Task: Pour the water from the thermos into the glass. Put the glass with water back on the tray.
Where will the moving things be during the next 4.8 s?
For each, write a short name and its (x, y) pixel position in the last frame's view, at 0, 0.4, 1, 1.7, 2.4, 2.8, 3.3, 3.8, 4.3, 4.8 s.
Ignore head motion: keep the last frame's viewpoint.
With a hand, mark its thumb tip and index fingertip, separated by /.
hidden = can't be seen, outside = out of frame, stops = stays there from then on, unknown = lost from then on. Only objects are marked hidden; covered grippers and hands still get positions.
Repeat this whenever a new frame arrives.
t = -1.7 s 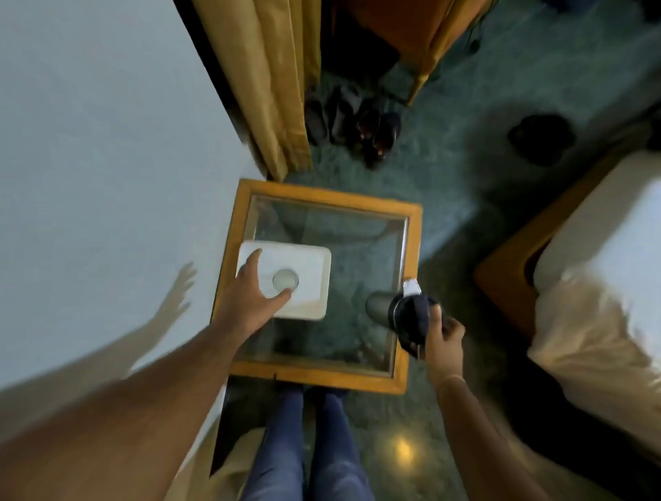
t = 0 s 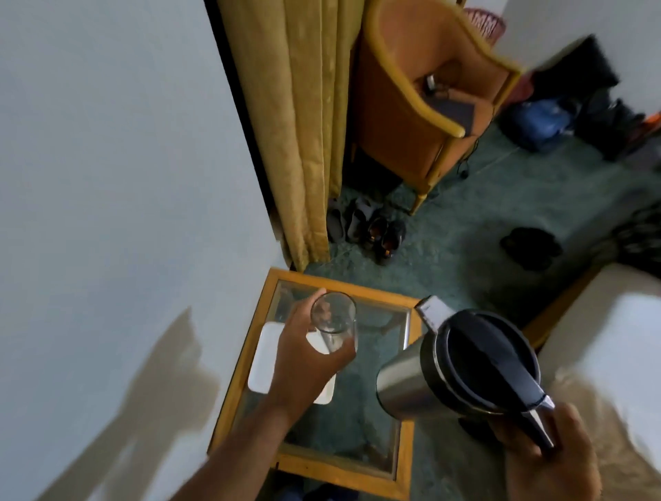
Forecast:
clear drinking glass: (334, 319) (370, 229) (351, 55) (380, 68) (401, 56) (406, 75) (410, 77) (433, 91) (437, 65) (357, 227)
steel thermos with black lid: hidden (523, 302) hidden hidden hidden hidden hidden hidden hidden (527, 250)
left hand: (354, 342)/(328, 293) (403, 262)/(369, 198) (445, 64)/outside (467, 95)/outside (478, 91)/outside (473, 113)/outside (491, 122)/outside (524, 141)/outside (547, 110)/outside (404, 248)/(353, 182)

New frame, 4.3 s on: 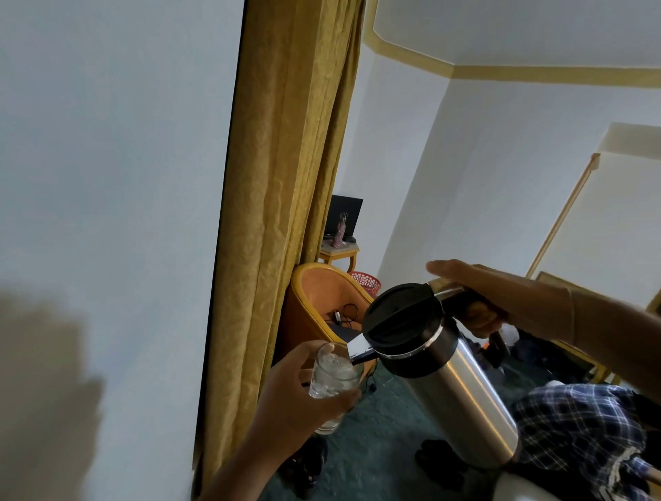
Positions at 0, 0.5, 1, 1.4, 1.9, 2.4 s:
clear drinking glass: (334, 386) (303, 438) outside outside outside outside
steel thermos with black lid: (444, 375) (384, 447) outside outside outside outside
left hand: (359, 398)/(337, 351) (328, 449)/(300, 410) outside outside outside outside
right hand: (431, 268)/(476, 309) (449, 400)/(445, 437) outside outside outside outside

